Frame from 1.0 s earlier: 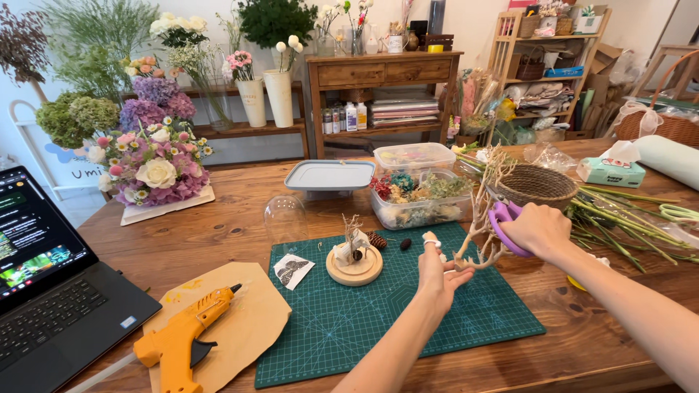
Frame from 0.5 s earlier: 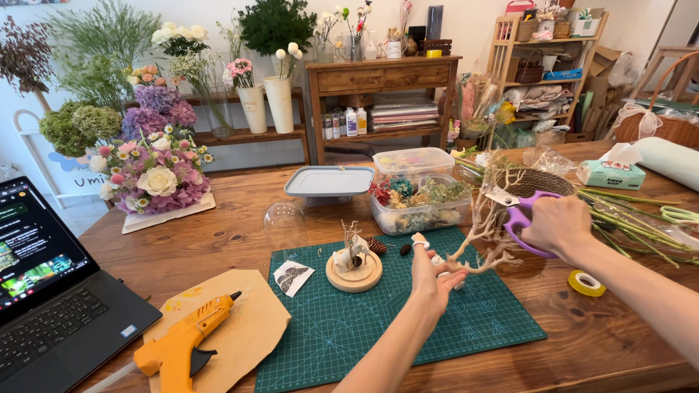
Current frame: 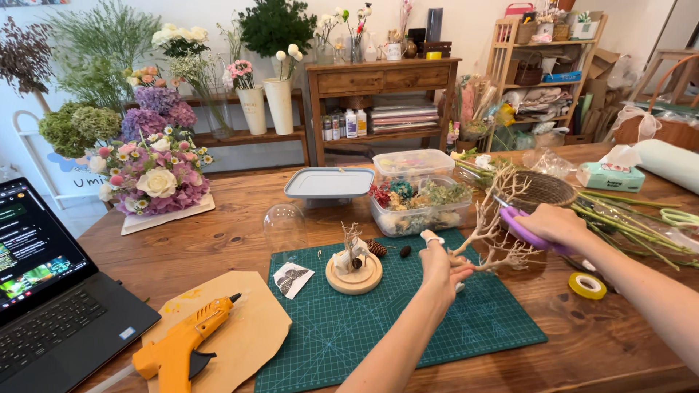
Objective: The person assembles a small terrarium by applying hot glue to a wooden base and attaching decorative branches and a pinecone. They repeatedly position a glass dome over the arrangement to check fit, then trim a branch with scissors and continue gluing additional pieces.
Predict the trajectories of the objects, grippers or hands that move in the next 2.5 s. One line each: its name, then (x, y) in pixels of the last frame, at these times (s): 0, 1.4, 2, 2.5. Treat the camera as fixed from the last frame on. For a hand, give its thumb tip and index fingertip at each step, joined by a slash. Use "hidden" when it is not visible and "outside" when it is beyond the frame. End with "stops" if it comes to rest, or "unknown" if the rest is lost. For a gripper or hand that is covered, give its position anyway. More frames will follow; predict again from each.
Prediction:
purple-handled scissors: (522, 224) (536, 226) (502, 254) (481, 245)
pale dried branch: (487, 236) (478, 246) (481, 246) (504, 271)
left hand: (425, 233)/(435, 248) (403, 242)/(418, 260) (447, 244)/(455, 264) (402, 230)/(420, 252)
right hand: (504, 207)/(535, 235) (557, 239)/(562, 226) (492, 274)/(506, 274) (472, 263)/(479, 268)

